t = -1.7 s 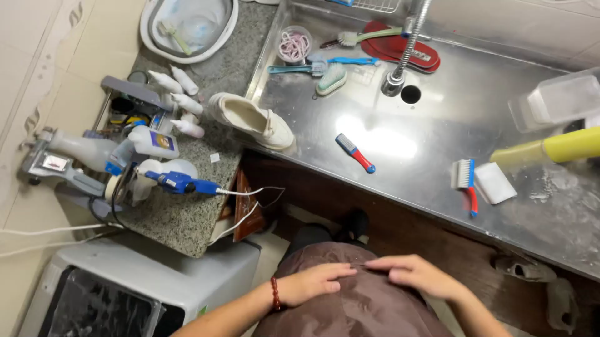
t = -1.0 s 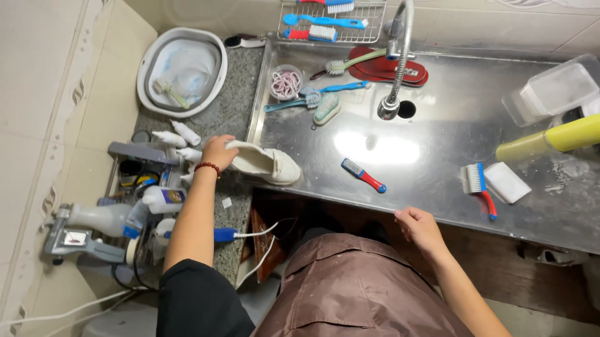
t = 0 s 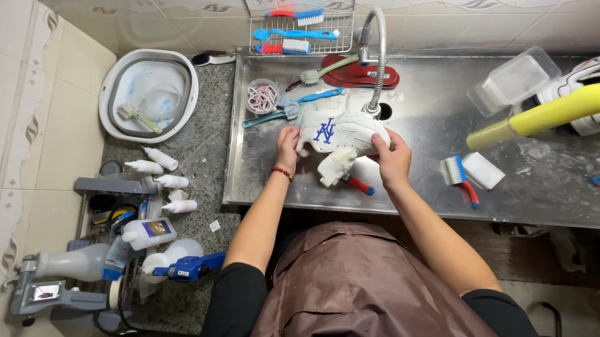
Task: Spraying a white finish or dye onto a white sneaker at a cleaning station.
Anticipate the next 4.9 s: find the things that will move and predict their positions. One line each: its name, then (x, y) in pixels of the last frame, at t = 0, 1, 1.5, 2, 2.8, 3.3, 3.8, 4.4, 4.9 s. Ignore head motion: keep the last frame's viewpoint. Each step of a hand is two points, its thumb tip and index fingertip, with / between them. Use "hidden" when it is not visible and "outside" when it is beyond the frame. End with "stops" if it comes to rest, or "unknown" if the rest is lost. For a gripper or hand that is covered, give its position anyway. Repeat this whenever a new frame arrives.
white sneaker with blue logo: (339, 137) (350, 148) (319, 153) (319, 155) (339, 178) (342, 188) (352, 159) stops
narrow red and blue brush with grey head: (356, 183) (356, 183) (356, 183) (363, 179) (410, 150) stops
left hand: (294, 131)/(297, 127) (318, 167)/(326, 125) (311, 176)/(316, 164) (334, 187)/(327, 166) (358, 187)/(338, 161) (354, 187)/(335, 163) (335, 190)/(321, 168) (236, 262)/(219, 276) (212, 258)/(198, 268)
right hand: (376, 135)/(378, 130) (382, 167)/(378, 144) (377, 164)/(372, 154) (371, 186)/(374, 177) (395, 157)/(380, 152) (407, 172)/(395, 162) (394, 139)/(385, 136) (355, 157)/(354, 156) (373, 181)/(377, 168)

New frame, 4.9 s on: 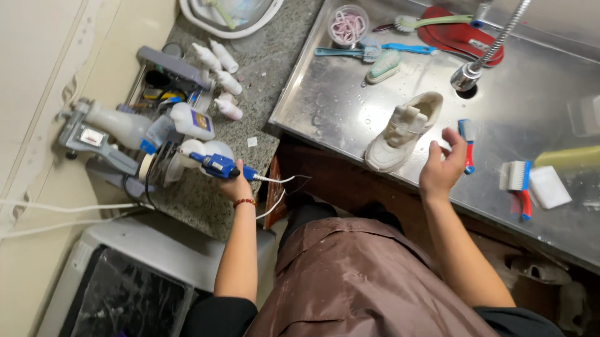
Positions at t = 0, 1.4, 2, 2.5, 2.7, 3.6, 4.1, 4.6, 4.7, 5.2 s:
white sneaker with blue logo: (403, 132) (403, 132) (411, 111) (411, 117) (416, 121) (421, 116) (423, 115) (429, 73) (427, 73) (413, 84)
blue spray gun with white bottle: (216, 164) (521, 271) (523, 215) (497, 179) (499, 177) (496, 175) (509, 174) (550, 222) (555, 236) (530, 175)
left hand: (240, 160)/(224, 165) (420, 110)/(416, 110) (441, 72)/(437, 74) (445, 79)/(442, 90) (449, 80)/(445, 92) (444, 78)/(444, 90) (445, 74)/(447, 84) (455, 7)/(461, 17) (452, 8)/(458, 19) (432, 38)/(432, 51)
right hand: (435, 142)/(446, 131) (454, 280)/(463, 273) (459, 243)/(458, 240) (445, 217)/(463, 207) (446, 225)/(458, 213) (440, 228)/(458, 218) (451, 229)/(468, 218) (462, 255)/(465, 248) (468, 260)/(489, 245) (454, 217)/(479, 203)

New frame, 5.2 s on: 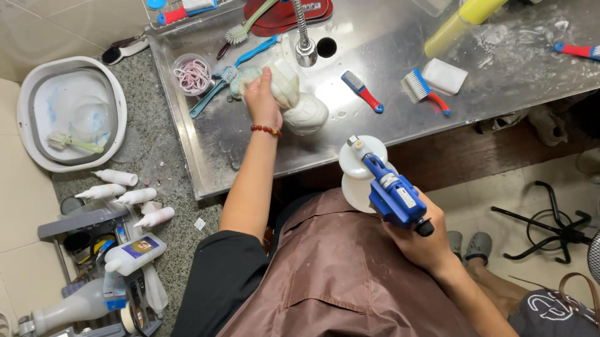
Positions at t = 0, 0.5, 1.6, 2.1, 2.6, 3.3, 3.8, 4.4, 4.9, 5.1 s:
white sneaker with blue logo: (291, 96) (299, 103) (298, 104) (301, 104) (300, 105) (293, 105) stops
blue spray gun with white bottle: (386, 187) (384, 179) (384, 173) (383, 171) (381, 172) (393, 173) (380, 163) (375, 161) stops
left hand: (264, 69)/(274, 76) (288, 80)/(297, 84) (288, 80)/(296, 84) (290, 81)/(297, 87) (290, 82)/(299, 85) (311, 92)/(310, 89) (312, 90)/(313, 90) (313, 91)/(314, 91) stops
right hand: (384, 218)/(392, 193) (393, 212)/(397, 193) (394, 209)/(396, 189) (394, 206)/(397, 187) (390, 205)/(394, 186) (394, 206)/(402, 191) (383, 198)/(387, 181) (378, 195)/(381, 178) (377, 194)/(379, 175) (376, 194)/(377, 175)

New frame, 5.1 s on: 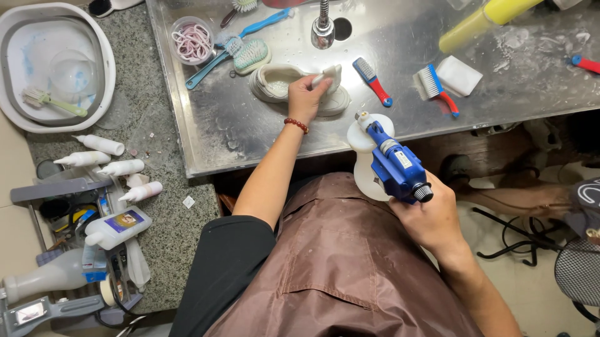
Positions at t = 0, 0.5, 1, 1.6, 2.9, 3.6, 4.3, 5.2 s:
blue spray gun with white bottle: (391, 162) (395, 158) (397, 162) (399, 168) (401, 169) (402, 172) (401, 168) (388, 159)
left hand: (330, 81)/(328, 79) (331, 84)/(329, 81) (331, 91)/(332, 83) (336, 94)/(335, 89) (334, 96)/(334, 88) (331, 95)/(332, 87) (323, 79)/(321, 78) (324, 77)/(320, 78)
right hand: (391, 197)/(396, 178) (396, 194)/(399, 176) (395, 198)/(402, 177) (403, 203)/(408, 183) (406, 203)/(410, 184) (404, 205)/(407, 182) (398, 205)/(409, 189) (388, 194)/(396, 178)

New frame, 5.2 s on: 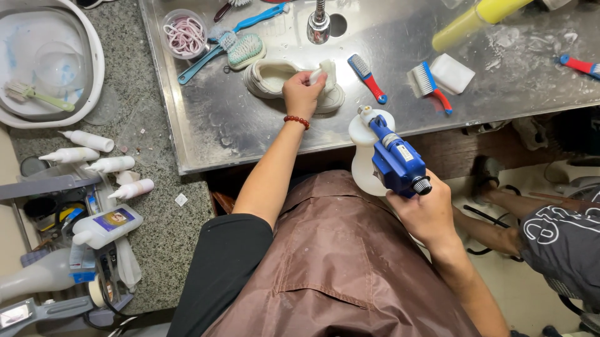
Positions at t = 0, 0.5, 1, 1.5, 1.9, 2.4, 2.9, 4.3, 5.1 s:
blue spray gun with white bottle: (390, 157) (387, 157) (391, 154) (384, 159) (383, 158) (387, 163) (390, 167) (384, 164) (380, 166)
left hand: (325, 76)/(320, 76) (325, 77)/(320, 77) (325, 79)/(321, 77) (311, 73)/(317, 75) (310, 72)/(316, 74) (295, 65)/(298, 70) (302, 63)/(296, 60) (272, 70)/(281, 62) (271, 72)/(280, 65)

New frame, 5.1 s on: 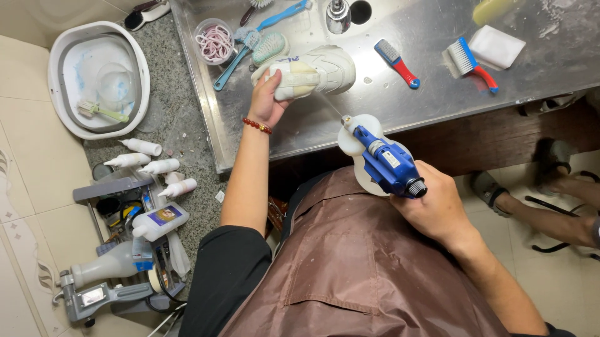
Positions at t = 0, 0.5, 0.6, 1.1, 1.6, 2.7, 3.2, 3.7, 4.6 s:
white sneaker with blue logo: (307, 73) (306, 73) (306, 73) (310, 90) (311, 87) (314, 80) (311, 87) (312, 81) (313, 87)
blue spray gun with white bottle: (382, 159) (385, 158) (382, 159) (395, 164) (407, 163) (423, 166) (434, 154) (408, 141) (382, 134)
left hand: (276, 70)/(286, 61) (275, 71)/(285, 60) (275, 72)/(286, 61) (298, 108)/(302, 96) (312, 105)/(310, 87) (338, 77)/(319, 79) (303, 60)/(297, 61) (309, 52)/(308, 51) (317, 63)/(315, 60)
right hand: (393, 194)/(397, 176) (396, 192)/(401, 176) (395, 194)/(399, 176) (401, 199)/(401, 181) (411, 198)/(416, 178) (421, 200)/(431, 182) (439, 190)/(447, 171) (409, 181)/(419, 162) (386, 174)/(391, 155)

